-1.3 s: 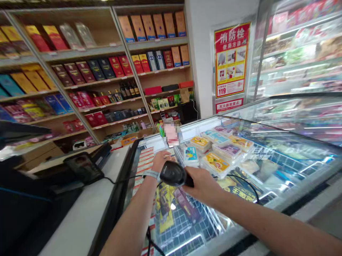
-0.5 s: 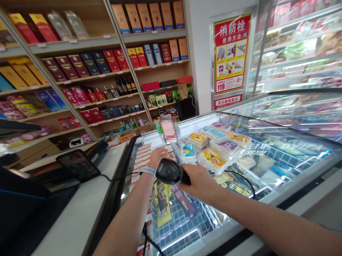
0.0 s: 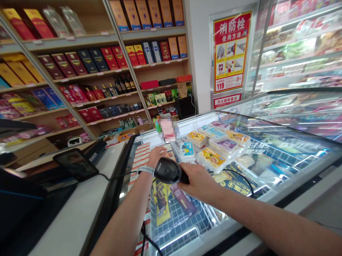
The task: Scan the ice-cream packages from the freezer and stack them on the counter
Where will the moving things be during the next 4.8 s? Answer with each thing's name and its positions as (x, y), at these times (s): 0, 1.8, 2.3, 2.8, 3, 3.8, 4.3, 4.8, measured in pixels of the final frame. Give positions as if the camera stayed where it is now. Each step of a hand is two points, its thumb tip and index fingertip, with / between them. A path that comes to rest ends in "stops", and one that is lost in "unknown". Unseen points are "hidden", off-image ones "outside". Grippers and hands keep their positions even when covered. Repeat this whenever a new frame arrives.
black barcode scanner: (169, 171) (169, 172) (170, 166) (173, 160) (173, 160) (176, 157) (176, 157) (174, 162)
blue ice-cream package: (187, 149) (187, 149) (187, 149) (187, 149) (189, 149) (157, 163) (150, 158) (146, 159)
right hand: (181, 182)/(180, 178) (180, 182)/(178, 178) (181, 177)/(181, 174) (184, 172)/(182, 165) (184, 172)/(183, 166) (183, 168)/(183, 163) (182, 169)/(183, 165) (181, 173)/(182, 168)

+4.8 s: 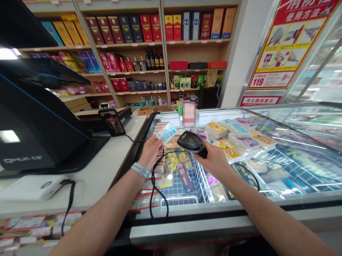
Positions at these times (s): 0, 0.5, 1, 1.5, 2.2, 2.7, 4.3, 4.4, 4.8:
black barcode scanner: (191, 142) (190, 143) (190, 144) (189, 145) (186, 147) (186, 146) (189, 141) stops
blue ice-cream package: (167, 133) (166, 133) (166, 132) (154, 128) (113, 144) (116, 146) (121, 146) stops
purple ice-cream package: (201, 134) (201, 134) (201, 134) (201, 134) (201, 134) (201, 134) hidden (199, 137) (186, 136)
left hand: (166, 139)/(165, 136) (166, 138)/(164, 136) (166, 138)/(164, 137) (154, 133)/(152, 135) (109, 147)/(110, 148) (113, 149)/(109, 149) unknown
right hand: (195, 153)/(197, 149) (196, 154)/(198, 152) (196, 154)/(198, 152) (195, 156)/(196, 150) (196, 157)/(191, 148) (197, 157)/(193, 147) (199, 153)/(195, 141) (199, 154)/(195, 141) (199, 156)/(194, 144)

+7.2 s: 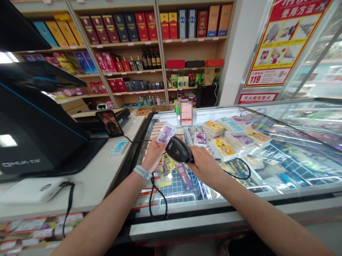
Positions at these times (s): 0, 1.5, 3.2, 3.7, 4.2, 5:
black barcode scanner: (178, 150) (179, 148) (183, 143) stops
purple ice-cream package: (166, 133) (118, 144) stops
purple ice-cream package: (200, 138) (200, 138) (200, 138) hidden hidden (163, 136)
left hand: (169, 141)/(166, 137) (114, 152)/(116, 148) unknown
right hand: (189, 162)/(185, 152) (191, 160)/(185, 150) (193, 155)/(189, 145) (192, 156)/(189, 142) (193, 156)/(188, 146) (193, 156)/(189, 147)

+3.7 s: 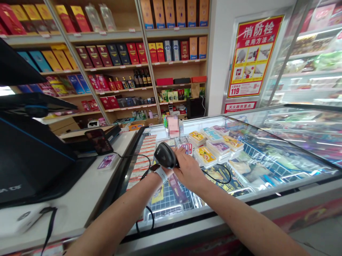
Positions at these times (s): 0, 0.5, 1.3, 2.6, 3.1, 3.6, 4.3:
purple ice-cream package: hidden hidden (146, 150) (143, 147) (143, 147) (144, 146) (136, 145)
right hand: (176, 166)/(173, 153) (177, 166)/(171, 157) (177, 167)/(172, 158) (175, 168)/(173, 162) (176, 168)/(176, 161) (175, 171)/(171, 161) (176, 170)/(172, 161)

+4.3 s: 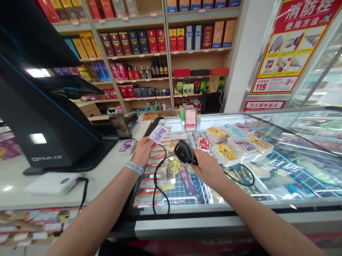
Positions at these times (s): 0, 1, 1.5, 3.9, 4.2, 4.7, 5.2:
purple ice-cream package: (158, 134) (128, 144) stops
red ice-cream package: (204, 144) (204, 144) (204, 144) hidden hidden (167, 139) (166, 139)
left hand: (155, 140)/(154, 139) (123, 149)/(125, 145) (127, 150)/(129, 146) unknown

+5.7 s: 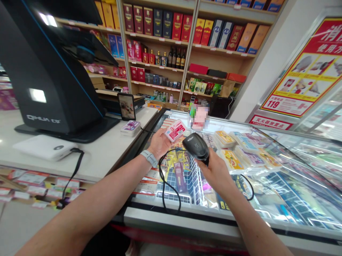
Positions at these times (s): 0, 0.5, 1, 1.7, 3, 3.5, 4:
red ice-cream package: (175, 131) (176, 129) (145, 117) (134, 123) stops
left hand: (168, 129)/(176, 126) (169, 127)/(175, 125) (150, 123)/(149, 116) (135, 129)/(135, 122) unknown
right hand: (198, 158)/(200, 156) (199, 158)/(200, 152) (199, 158)/(199, 153) (199, 159)/(198, 152) (204, 158)/(205, 145) (203, 158)/(204, 148) (204, 159)/(203, 148)

